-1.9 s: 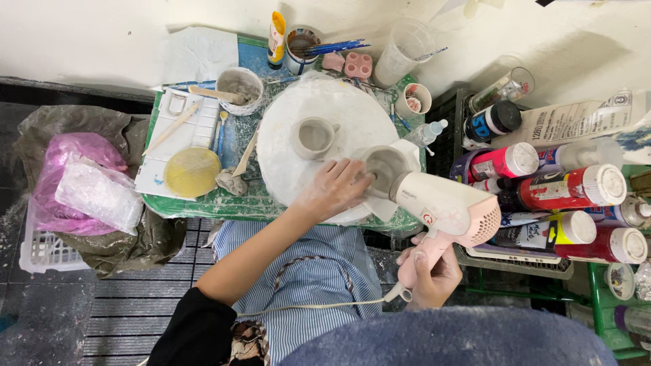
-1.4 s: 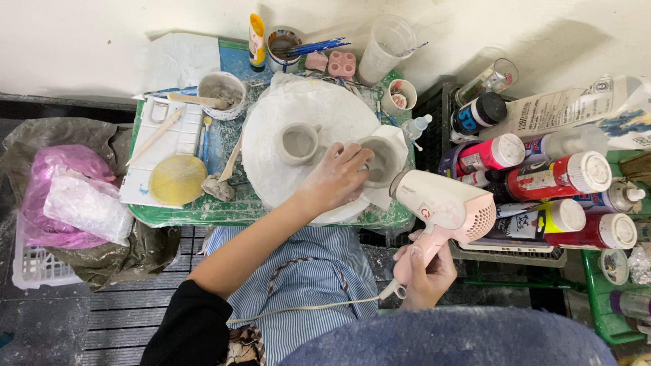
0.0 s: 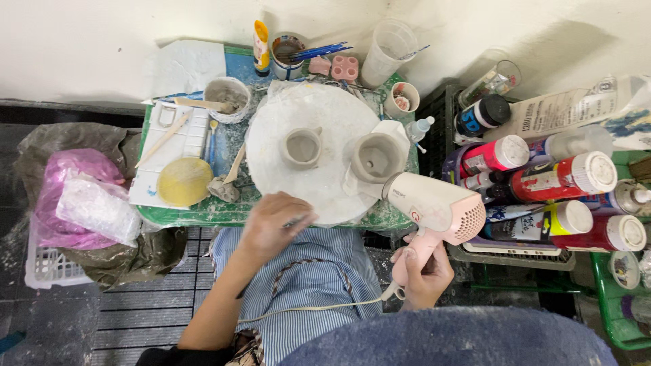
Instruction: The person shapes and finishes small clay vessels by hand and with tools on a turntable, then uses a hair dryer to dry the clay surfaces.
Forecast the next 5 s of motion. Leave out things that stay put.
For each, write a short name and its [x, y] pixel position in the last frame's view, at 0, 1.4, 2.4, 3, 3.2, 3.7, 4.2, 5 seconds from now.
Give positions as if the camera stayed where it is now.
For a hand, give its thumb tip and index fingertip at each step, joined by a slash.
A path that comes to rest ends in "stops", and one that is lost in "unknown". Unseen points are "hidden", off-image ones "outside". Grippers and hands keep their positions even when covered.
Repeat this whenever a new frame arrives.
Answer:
pink and white hair dryer: [434, 210] [427, 195] [430, 203] [430, 203] [428, 203] [409, 206] [416, 206] [413, 199]
left hand: [315, 215]/[308, 212] [239, 198]/[218, 179] [259, 209]/[264, 195] [271, 219]/[276, 206] [263, 215]/[268, 200] [278, 217]/[273, 209] [278, 220]/[274, 204] [281, 217]/[271, 203]
right hand: [409, 248]/[418, 230] [401, 232]/[409, 215] [400, 233]/[413, 218] [400, 235]/[412, 219] [399, 238]/[410, 221] [387, 242]/[393, 229] [392, 239]/[398, 228] [386, 231]/[394, 219]

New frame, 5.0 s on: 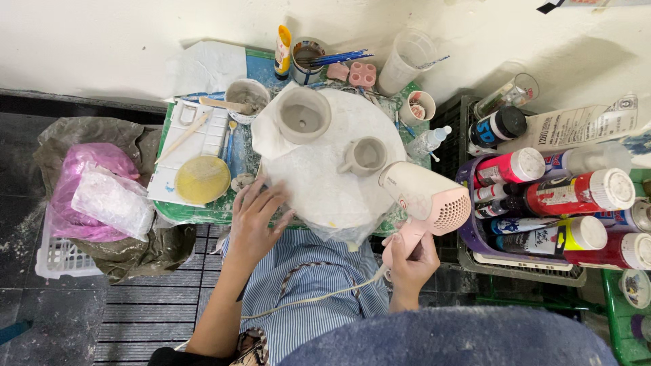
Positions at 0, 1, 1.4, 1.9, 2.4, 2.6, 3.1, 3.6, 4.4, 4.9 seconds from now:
pink and white hair dryer: [425, 202] [397, 212] [428, 215] [420, 219] [421, 220] [436, 219] [448, 219] [445, 219] [429, 217] [413, 218]
larger grey clay pot: [302, 115] [302, 115] [302, 115] [302, 115] [355, 198] [360, 195] [361, 195] [330, 179] [323, 170] [317, 168]
left hand: [294, 214]/[285, 200] [302, 218]/[275, 177] [278, 211]/[276, 190] [292, 210]/[285, 192] [365, 234]/[333, 169] [368, 231]/[338, 170] [371, 228]/[347, 164] [343, 206]/[317, 145] [343, 208]/[294, 147] [338, 190]/[289, 142]
right hand: [397, 234]/[405, 222] [385, 251]/[386, 236] [407, 250]/[410, 237] [406, 260]/[409, 245] [407, 260]/[408, 247] [414, 257]/[415, 246] [420, 254]/[424, 241] [419, 254]/[424, 238] [410, 255]/[410, 243] [396, 256]/[396, 246]

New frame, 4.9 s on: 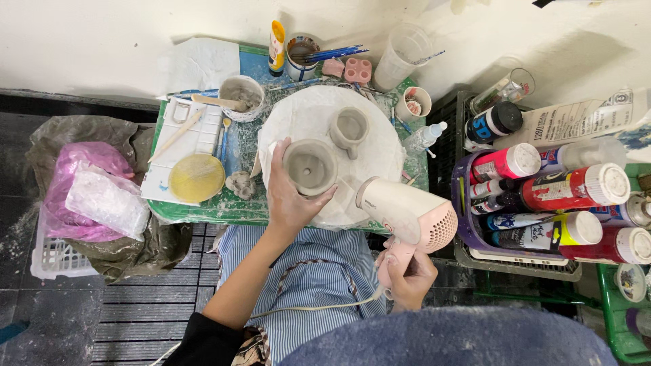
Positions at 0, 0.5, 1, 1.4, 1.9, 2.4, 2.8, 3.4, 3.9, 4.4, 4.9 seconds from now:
pink and white hair dryer: [409, 217] [390, 219] [411, 216] [419, 212] [411, 212] stops
larger grey clay pot: [309, 168] [310, 169] [320, 109] stops
left hand: [334, 189]/[283, 141] [335, 190]/[281, 143] [323, 213]/[303, 172] [287, 193]/[275, 166] [301, 201]/[292, 175] [321, 204]/[310, 173] [345, 234]/[332, 191] [350, 213]/[332, 170] [351, 216]/[330, 171] [324, 176]/[318, 154] [328, 169]/[326, 149]
right hand: [392, 255]/[393, 245] [377, 258]/[379, 242] [388, 250]/[392, 237] [395, 246]/[399, 236] [389, 246]/[394, 234] stops

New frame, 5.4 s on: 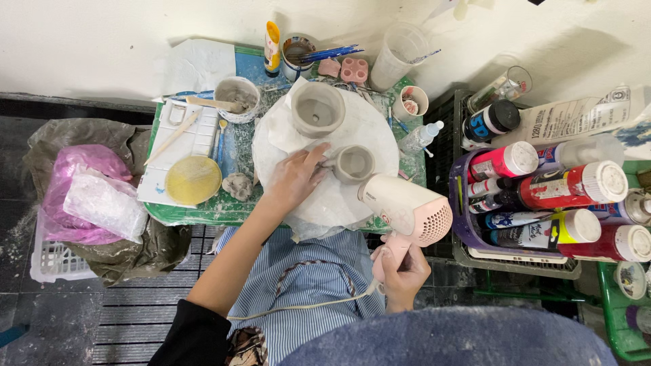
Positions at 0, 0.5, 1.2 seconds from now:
left hand: [324, 174]/[326, 144] [325, 173]/[326, 144] [307, 179]/[311, 157]

